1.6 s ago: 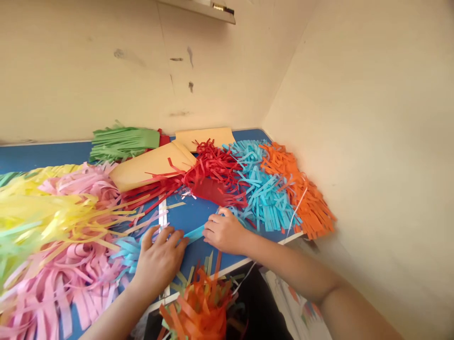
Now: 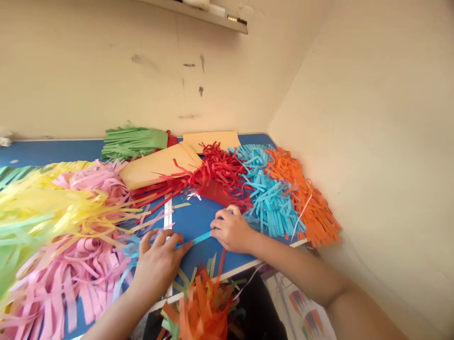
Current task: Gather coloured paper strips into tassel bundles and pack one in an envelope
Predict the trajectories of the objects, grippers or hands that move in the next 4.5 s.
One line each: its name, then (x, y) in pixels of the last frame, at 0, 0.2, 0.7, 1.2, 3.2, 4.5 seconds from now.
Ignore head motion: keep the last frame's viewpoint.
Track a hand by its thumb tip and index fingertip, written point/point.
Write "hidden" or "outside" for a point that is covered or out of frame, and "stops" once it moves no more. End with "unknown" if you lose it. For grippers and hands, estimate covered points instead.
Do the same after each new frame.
light blue fringed paper tassel: (196, 240) (196, 234) (197, 238) (198, 238) hidden (192, 266)
left hand: (180, 245)/(191, 242) (190, 241)/(192, 242) (180, 249)/(190, 242) (186, 240)/(185, 244) unknown
right hand: (212, 232)/(213, 233) (209, 230)/(213, 233) (209, 229)/(211, 233) (215, 227)/(220, 228) (197, 194)/(195, 193) (213, 251)/(210, 251)

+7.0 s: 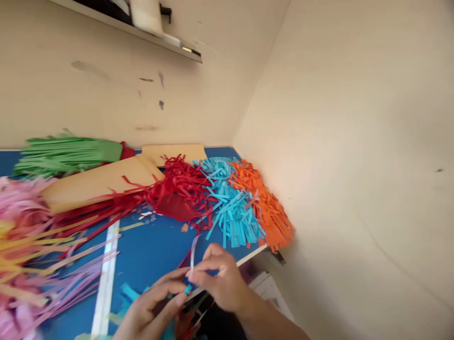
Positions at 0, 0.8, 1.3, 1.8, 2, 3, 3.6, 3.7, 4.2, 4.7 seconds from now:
light blue fringed paper tassel: (165, 314) outside outside outside outside (135, 315) outside stops
red fringed paper tassel: (174, 205) (174, 205) (174, 205) (174, 205) (174, 205) (169, 205) (143, 263) (146, 255) (152, 257) (153, 255)
thin white ribbon: (193, 257) (152, 299) (159, 297) (157, 302) (162, 303) (213, 298) stops
left hand: (182, 295)/(186, 297) (124, 316)/(125, 309) (133, 318)/(137, 312) (143, 315)/(131, 310) (150, 321)/(140, 314) (169, 299)/(181, 290) (80, 324)/(97, 293) (136, 303)/(146, 275) (141, 255)/(132, 267) (140, 255)/(131, 269)
right hand: (193, 265)/(193, 271) (142, 308)/(142, 324) (152, 298)/(154, 316) (148, 314)/(139, 301) (152, 309)/(150, 312) (176, 224)/(173, 219) (165, 278)/(163, 276) (164, 278)/(164, 276) (166, 247)/(171, 246) (168, 246)/(172, 245)

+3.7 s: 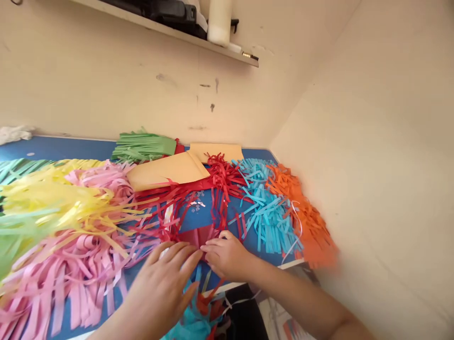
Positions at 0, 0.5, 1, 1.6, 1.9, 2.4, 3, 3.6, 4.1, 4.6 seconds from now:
red fringed paper tassel: (197, 238) (198, 241) (199, 239) (205, 236) (202, 238) (200, 233) (198, 233) (201, 231) (198, 228) (197, 231)
left hand: (189, 277)/(196, 255) (189, 237)/(181, 245) (188, 237)/(180, 246) (187, 236)/(190, 230) (191, 250)/(195, 245) (186, 242)/(192, 241) (185, 236)/(183, 242) (184, 235)/(188, 231) (194, 236)/(193, 233) (190, 233)/(191, 237)
right hand: (207, 262)/(206, 260) (208, 235)/(211, 235) (208, 234)/(211, 234) (216, 223)/(219, 217) (214, 242)/(209, 238) (215, 239)/(210, 234) (211, 227)/(215, 230) (215, 220)/(216, 220) (206, 227)/(210, 231) (203, 230)/(205, 233)

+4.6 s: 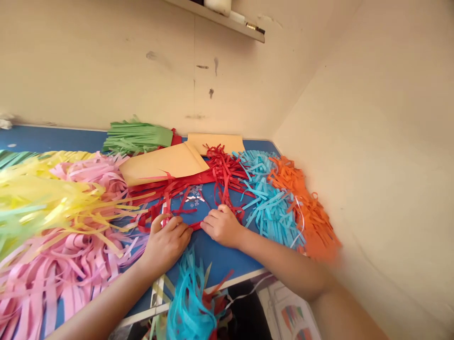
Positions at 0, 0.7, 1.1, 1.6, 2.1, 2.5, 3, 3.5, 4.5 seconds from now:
red fringed paper tassel: (196, 226) (201, 224) (201, 222) (198, 224) (201, 226) (204, 224) (201, 222) (200, 220) (216, 311)
left hand: (188, 229)/(189, 231) (188, 224)/(181, 231) (192, 228)/(196, 226) (192, 227)/(194, 229) (185, 227)/(185, 229) (190, 225)/(195, 224) (194, 226)/(201, 225) (198, 221)/(195, 229) (182, 282)/(194, 271)
right hand: (203, 225)/(204, 228) (214, 218)/(218, 218) (208, 221)/(211, 222) (202, 223)/(203, 226) (214, 223)/(218, 223) (216, 220)/(216, 218) (204, 220)/(207, 222) (205, 219)/(208, 224) (194, 276)/(203, 271)

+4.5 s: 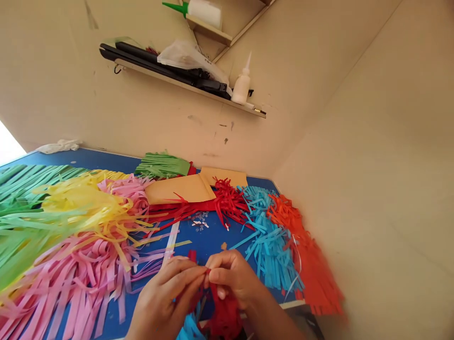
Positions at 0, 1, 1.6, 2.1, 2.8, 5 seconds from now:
red fringed paper tassel: (221, 307) (99, 313) (181, 285) (181, 275) (187, 288) (205, 312)
thin white ribbon: (282, 296) (282, 296) (282, 296) (282, 296) (282, 296) (243, 260)
left hand: (201, 274)/(208, 271) (102, 278)/(106, 268) (196, 261)/(195, 263) (212, 270)/(213, 269) (214, 276)/(219, 277) (241, 285)/(237, 294)
right hand: (208, 274)/(210, 280) (148, 246)/(146, 245) (201, 262)/(199, 258) (215, 271)/(214, 260) (226, 274)/(222, 277) (238, 260)/(235, 268)

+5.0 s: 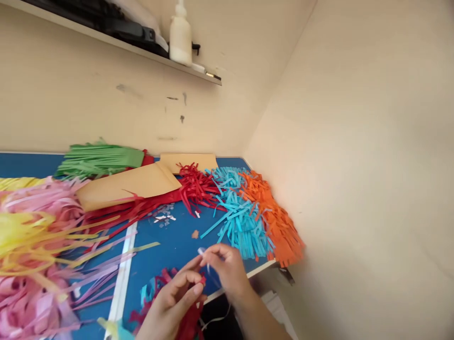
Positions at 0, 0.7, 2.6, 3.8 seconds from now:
red fringed paper tassel: (181, 307) (159, 334) (169, 304) (169, 304)
thin white ribbon: (203, 255) (165, 289) hidden hidden
left hand: (205, 279)/(204, 287) (157, 299)/(155, 285) unknown
right hand: (203, 252)/(202, 260) (175, 284)/(173, 296) unknown

